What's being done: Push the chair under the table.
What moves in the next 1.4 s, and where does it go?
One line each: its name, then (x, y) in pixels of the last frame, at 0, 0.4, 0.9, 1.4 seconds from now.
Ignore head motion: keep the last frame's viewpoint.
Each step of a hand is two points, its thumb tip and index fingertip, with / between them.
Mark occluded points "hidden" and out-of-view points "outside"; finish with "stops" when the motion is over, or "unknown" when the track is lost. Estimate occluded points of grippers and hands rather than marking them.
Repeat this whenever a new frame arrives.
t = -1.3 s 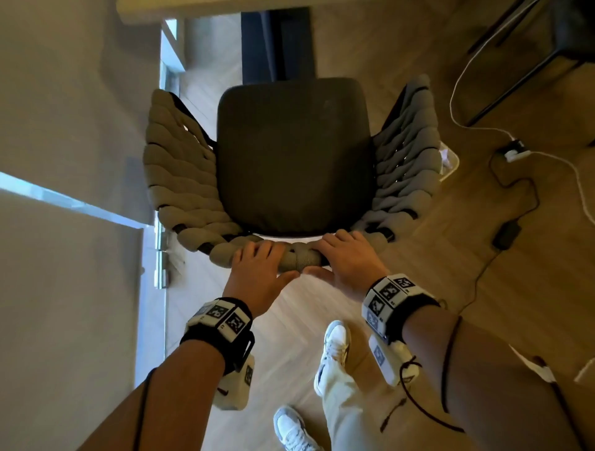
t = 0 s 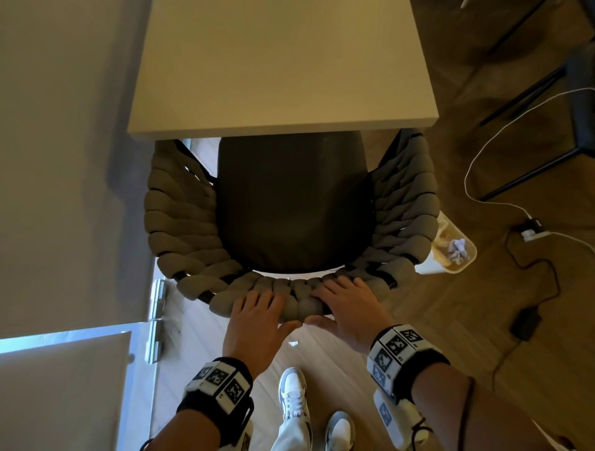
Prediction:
gray woven armchair with dark seat: (294, 219) (288, 220) (280, 183) (272, 175)
left hand: (301, 323)/(284, 305) (301, 322)/(282, 308) (278, 264)/(267, 251) (277, 246)/(267, 226)
right hand: (305, 317)/(310, 293) (305, 317)/(309, 291) (286, 261)/(297, 248) (283, 243)/(296, 231)

